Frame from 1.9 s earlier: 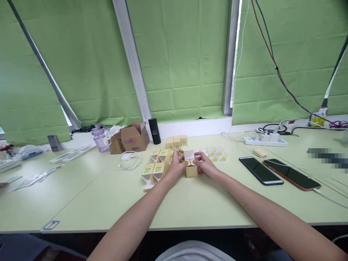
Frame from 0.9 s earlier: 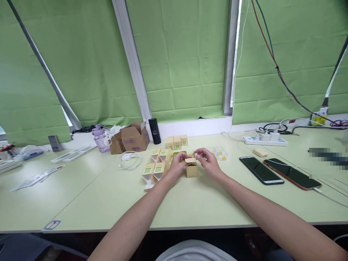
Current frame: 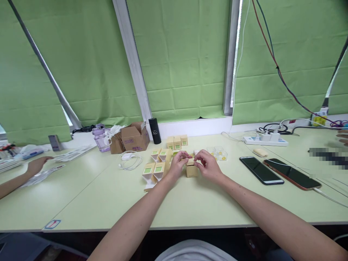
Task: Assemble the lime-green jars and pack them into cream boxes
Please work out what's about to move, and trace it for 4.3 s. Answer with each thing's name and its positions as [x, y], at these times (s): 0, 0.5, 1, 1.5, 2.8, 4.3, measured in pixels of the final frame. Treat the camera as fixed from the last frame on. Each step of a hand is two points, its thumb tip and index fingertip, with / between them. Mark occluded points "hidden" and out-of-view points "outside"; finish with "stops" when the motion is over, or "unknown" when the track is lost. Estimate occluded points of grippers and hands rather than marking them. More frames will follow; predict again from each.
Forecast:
cream cardboard box: [191, 170] [192, 170] [192, 169] [191, 169] [192, 166] [191, 146]
left hand: [189, 160]/[188, 157] [189, 162]/[189, 157] [189, 163]/[189, 157] [189, 165]/[189, 157] [183, 159]/[184, 156] [188, 153]/[192, 143]
right hand: [196, 163]/[196, 163] [198, 166]/[195, 165] [198, 166]/[197, 167] [198, 167]/[197, 168] [201, 162]/[196, 154] [201, 168]/[199, 167]

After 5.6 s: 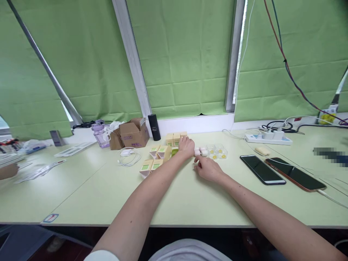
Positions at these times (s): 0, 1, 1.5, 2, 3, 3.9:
left hand: [192, 150]/[192, 144] [195, 148]/[190, 139] [189, 140]/[188, 133] [175, 156]/[178, 155] [180, 160]/[181, 161] [179, 161]/[182, 164]

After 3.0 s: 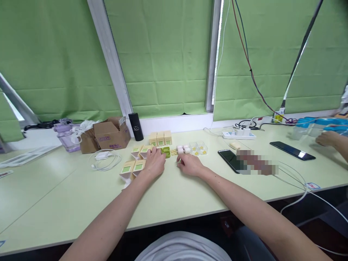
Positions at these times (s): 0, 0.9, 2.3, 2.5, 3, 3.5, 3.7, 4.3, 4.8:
lime-green jar part: [166, 154] [168, 157] [173, 153] stops
left hand: [164, 160]/[165, 160] [163, 160]/[166, 163] [169, 160]/[172, 148] [169, 159]/[171, 149] [169, 159]/[171, 150] [170, 154]/[169, 148] [169, 152]/[169, 148] [168, 150]/[168, 155] [167, 154]/[168, 150]
right hand: [180, 165]/[178, 163] [180, 163]/[177, 159] [177, 158]/[177, 144] [177, 158]/[177, 145] [177, 158]/[177, 145] [177, 157]/[176, 144] [177, 157]/[175, 144] [176, 157]/[173, 146] [175, 156]/[174, 148]

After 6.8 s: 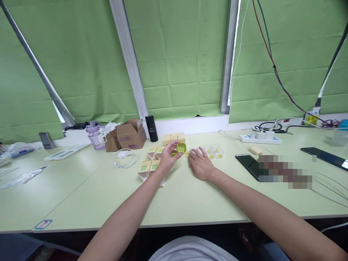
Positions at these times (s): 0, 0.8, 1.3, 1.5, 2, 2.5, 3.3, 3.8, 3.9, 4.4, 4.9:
lime-green jar part: [181, 148] [181, 148] [181, 148] [181, 148] [181, 148] [183, 150] [184, 151] [185, 152] [186, 153] [187, 154] [187, 156]
small gold jar insert: hidden hidden hidden [189, 161] [188, 152] [191, 152] [191, 152] [192, 152] [192, 152] [189, 153] hidden
left hand: [184, 154]/[179, 143] [184, 153]/[180, 144] [183, 153]/[179, 143] [183, 153]/[179, 144] [183, 153]/[179, 144] [184, 155]/[181, 145] [185, 156]/[182, 146] [186, 158]/[184, 148] [186, 158]/[185, 148] [188, 160]/[186, 150] [190, 162]/[188, 151]
right hand: [190, 165]/[189, 161] [190, 164]/[189, 162] [193, 164]/[187, 162] [194, 163]/[188, 164] [194, 153]/[189, 152] [196, 147]/[194, 152] [194, 151]/[195, 148] [192, 152]/[194, 150] [191, 152]/[193, 150] [193, 154]/[190, 154] [193, 154]/[189, 155]

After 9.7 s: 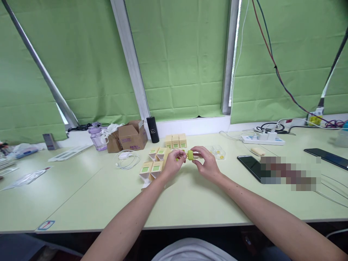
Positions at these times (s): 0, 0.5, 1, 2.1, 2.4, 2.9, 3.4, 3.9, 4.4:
left hand: [188, 155]/[186, 158] [187, 155]/[186, 157] [186, 155]/[185, 158] [190, 161]/[189, 150] stops

